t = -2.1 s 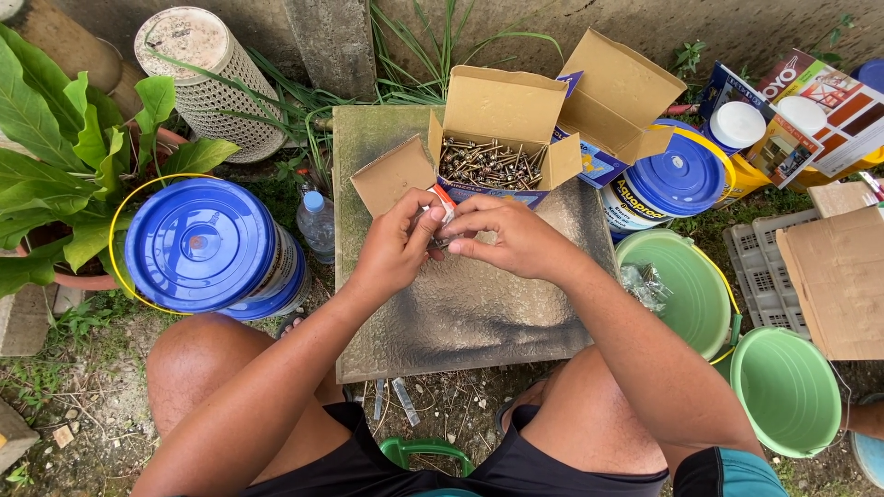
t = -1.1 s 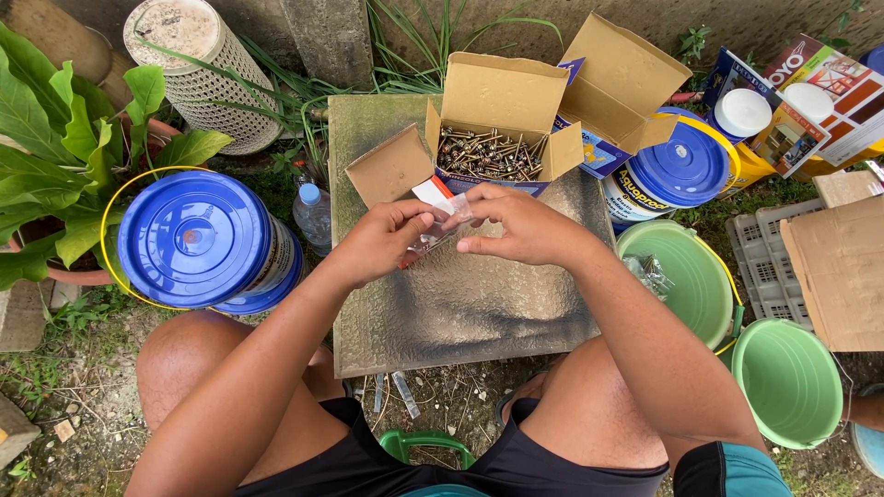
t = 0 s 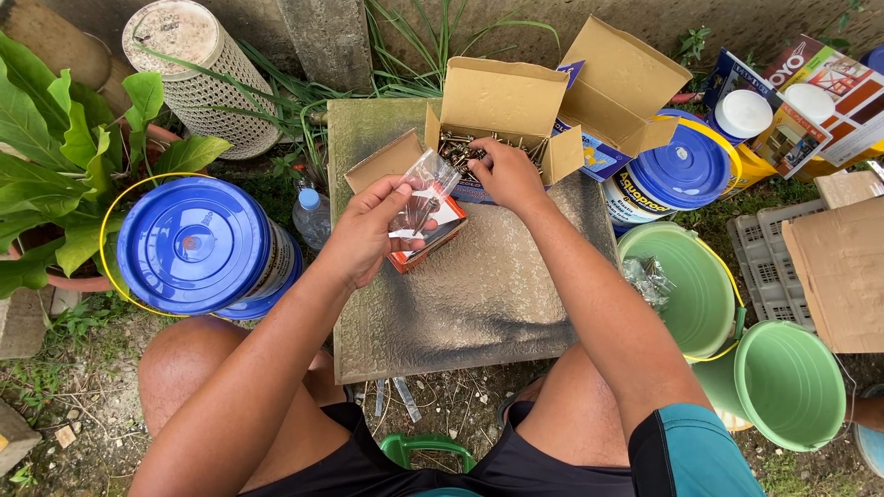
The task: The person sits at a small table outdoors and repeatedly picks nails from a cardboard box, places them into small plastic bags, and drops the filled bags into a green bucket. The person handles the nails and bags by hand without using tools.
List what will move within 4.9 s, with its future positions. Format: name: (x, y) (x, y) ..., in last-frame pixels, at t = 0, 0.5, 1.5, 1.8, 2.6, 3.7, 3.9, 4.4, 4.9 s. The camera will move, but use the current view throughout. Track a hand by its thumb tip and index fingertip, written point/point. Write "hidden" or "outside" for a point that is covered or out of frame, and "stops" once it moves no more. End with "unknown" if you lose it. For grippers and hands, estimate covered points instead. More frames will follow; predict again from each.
small clear plastic bag: (421, 191) (421, 189) (430, 200) (427, 198) (440, 219) (436, 216) (434, 226) (424, 205) (419, 200)
brass-colored nail: hidden (469, 147) (483, 179) (485, 172) (459, 214) hidden hidden hidden hidden
left hand: (408, 187)/(423, 184) (407, 183)/(424, 181) (412, 195)/(428, 193) (407, 195)/(424, 196) (426, 210)/(442, 211) (422, 204)/(439, 204) (425, 211)/(442, 210) (404, 194)/(421, 195) (401, 190)/(418, 193)
right hand: (473, 164)/(470, 148) (480, 153)/(476, 145) (493, 194)/(481, 164) (504, 177)/(492, 171) (476, 216)/(470, 202) (474, 218)/(457, 195) (459, 235)/(442, 208) (495, 167)/(494, 161) (468, 169)/(464, 159)

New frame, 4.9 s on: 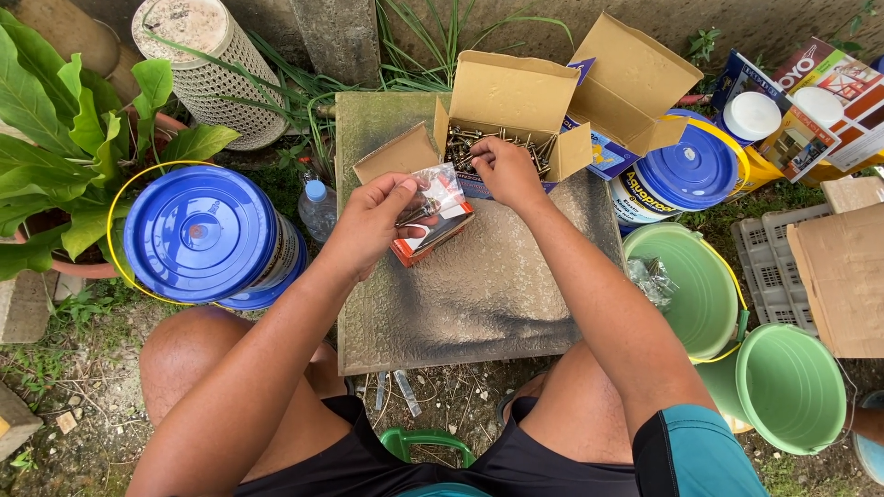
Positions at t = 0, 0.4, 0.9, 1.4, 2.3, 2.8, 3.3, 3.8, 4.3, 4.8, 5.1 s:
small clear plastic bag: (428, 193) (427, 192) (425, 194) (428, 194) (439, 200) (448, 204) (455, 208) (454, 205) (455, 203) (459, 199) (476, 206)
brass-colored nail: hidden hidden hidden hidden hidden (500, 158) (521, 185) (503, 183) (509, 189) (512, 188) (495, 200)
left hand: (410, 183)/(427, 186) (410, 181)/(425, 184) (409, 182)/(424, 185) (412, 182)/(428, 184) (425, 184)/(439, 188) (437, 188)/(450, 191) (446, 190)/(457, 193) (445, 189)/(456, 194) (445, 188)/(457, 191) (445, 184)/(458, 188) (460, 196)/(472, 196)
right hand: (476, 164)/(472, 154) (475, 162)/(471, 158) (463, 167)/(465, 169) (464, 168)/(462, 168) (463, 169)/(462, 164) (506, 165)/(502, 153) (529, 188)/(532, 173) (522, 191)/(525, 183) (527, 189)/(525, 181) (529, 192)/(530, 180) (508, 206)/(512, 191)

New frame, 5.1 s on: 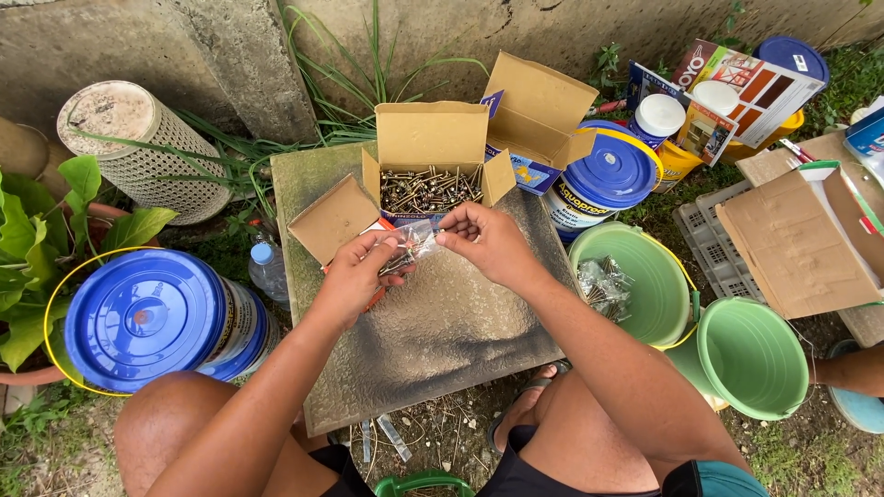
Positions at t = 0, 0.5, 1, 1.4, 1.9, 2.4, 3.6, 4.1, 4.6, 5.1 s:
small clear plastic bag: (410, 246) (408, 258) (406, 256) (406, 261) (383, 249) (381, 242) (386, 237) (390, 234) (399, 253) (395, 260)
brass-colored nail: hidden hidden hidden hidden hidden hidden (427, 211) (433, 217) (410, 246) hidden
left hand: (393, 239)/(406, 237) (399, 246)/(415, 246) (392, 244)/(409, 246) (392, 249)/(410, 250) (365, 236)/(381, 234) (362, 225)/(381, 227) (362, 217)/(383, 224) (368, 222)/(384, 223) (382, 236)/(403, 238) (382, 242)/(404, 241)
right hand: (439, 241)/(441, 226) (420, 248)/(427, 239) (423, 251)/(421, 245) (432, 255)/(413, 252) (464, 209)/(452, 202) (442, 193)/(436, 191) (446, 209)/(440, 199) (450, 212)/(449, 201) (419, 237)/(417, 230) (414, 243)/(411, 238)

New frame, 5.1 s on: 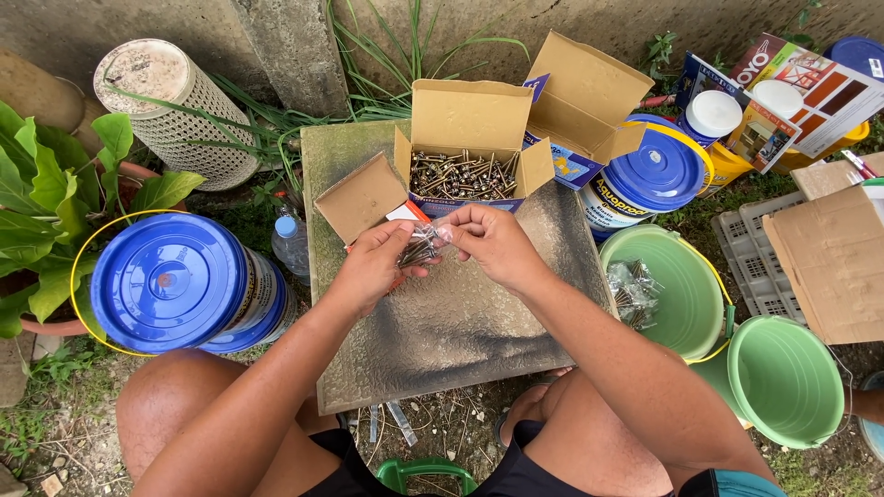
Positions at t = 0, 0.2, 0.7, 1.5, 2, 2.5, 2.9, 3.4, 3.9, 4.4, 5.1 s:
small clear plastic bag: (421, 246) (425, 241) (428, 241) (431, 232) (428, 239) (429, 238) (418, 231) (406, 221) (413, 220) (408, 215) (422, 234)
brass-colored nail: hidden hidden hidden hidden hidden hidden hidden hidden (474, 169) (458, 198) (437, 229)
left hand: (410, 226)/(432, 227) (428, 248)/(435, 226) (427, 247)/(436, 224) (423, 235)/(429, 229) (420, 241)/(421, 227) (409, 227)/(423, 221) (389, 214)/(402, 215) (371, 207)/(383, 206) (381, 205)/(393, 205) (377, 203)/(388, 199) (397, 219)/(412, 216)
right hand: (442, 230)/(440, 225) (445, 229)/(443, 224) (444, 231)/(441, 222) (458, 226)/(448, 222) (464, 225)/(440, 216) (466, 231)/(442, 219) (477, 228)/(449, 223) (481, 179)/(477, 175) (487, 167)/(486, 162) (479, 198)/(472, 182) (455, 226)/(449, 215)

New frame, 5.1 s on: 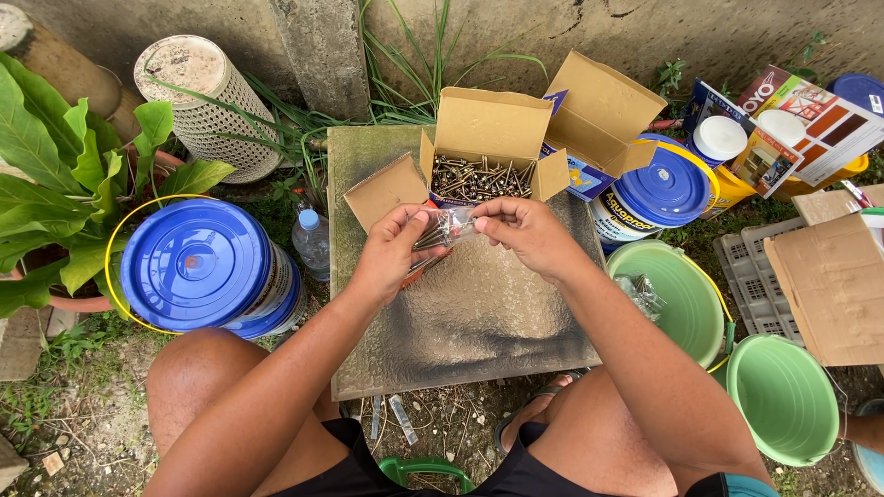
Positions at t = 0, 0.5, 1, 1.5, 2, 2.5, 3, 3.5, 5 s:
small clear plastic bag: (445, 229) (440, 235) (440, 237) (445, 231) (448, 238) (442, 249) (449, 239) (454, 238) (464, 246)
left hand: (422, 213)/(436, 212) (420, 218)/(436, 217) (432, 219)/(440, 216) (450, 245)/(445, 223) (443, 242)/(444, 233) (449, 245)/(446, 226) (452, 250)/(440, 219) (456, 250)/(458, 237) (451, 248)/(454, 238)
right hand: (477, 223)/(472, 212) (465, 221)/(457, 217) (462, 237)/(454, 214) (464, 252)/(463, 229) (462, 252)/(451, 225) (458, 254)/(456, 230) (455, 252)/(469, 210) (464, 241)/(476, 202) (479, 238)/(475, 232)

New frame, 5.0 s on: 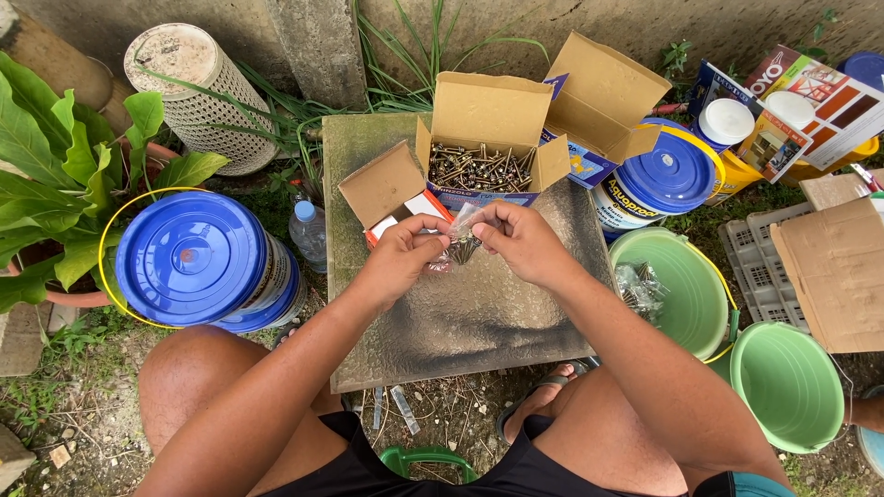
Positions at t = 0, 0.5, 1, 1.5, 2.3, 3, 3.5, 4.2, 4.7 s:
small clear plastic bag: (460, 237) (457, 248) (454, 249) (466, 239) (466, 251) (495, 242) (588, 223) (699, 273) (671, 278)
left hand: (447, 240)/(450, 229) (445, 241)/(450, 240) (440, 238)/(447, 234) (455, 256)/(455, 240) (457, 265)/(457, 250) (452, 261)/(454, 252) (426, 231)/(432, 229) (455, 256)/(458, 250) (445, 245)/(447, 235)
right hand: (476, 229)/(471, 223) (486, 214)/(484, 205) (473, 235)/(469, 231) (480, 228)/(475, 223) (472, 249)/(472, 245) (505, 236)/(499, 236) (611, 214)/(607, 210) (715, 267)/(714, 264) (684, 273)/(682, 276)

